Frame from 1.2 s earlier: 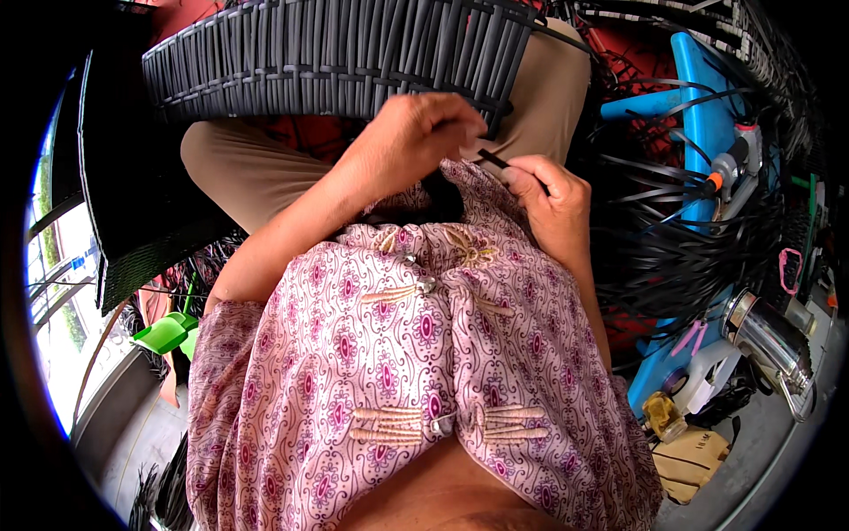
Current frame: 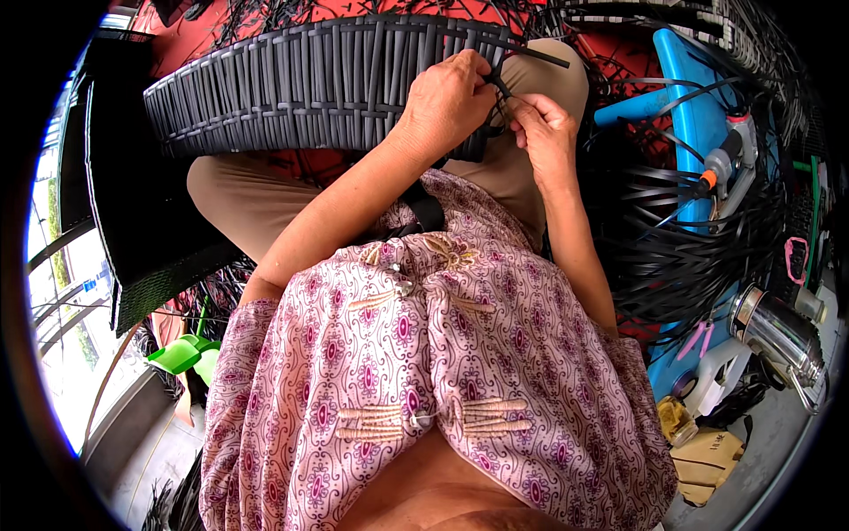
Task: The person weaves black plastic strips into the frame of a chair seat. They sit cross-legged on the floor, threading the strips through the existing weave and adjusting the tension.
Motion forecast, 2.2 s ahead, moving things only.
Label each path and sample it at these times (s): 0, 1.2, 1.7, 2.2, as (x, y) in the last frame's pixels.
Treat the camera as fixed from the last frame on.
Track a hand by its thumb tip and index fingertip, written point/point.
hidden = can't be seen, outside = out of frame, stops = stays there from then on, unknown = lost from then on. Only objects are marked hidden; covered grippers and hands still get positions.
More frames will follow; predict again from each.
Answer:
black plastic weaving strip: (503, 93) (478, 78) (463, 72) (463, 62)
left hand: (490, 88)/(479, 69) (449, 78)/(441, 73) (447, 70)/(434, 61) (442, 71)/(434, 62)
right hand: (511, 100)/(505, 101) (507, 79)/(513, 67) (479, 55)/(473, 50) (471, 69)/(474, 68)

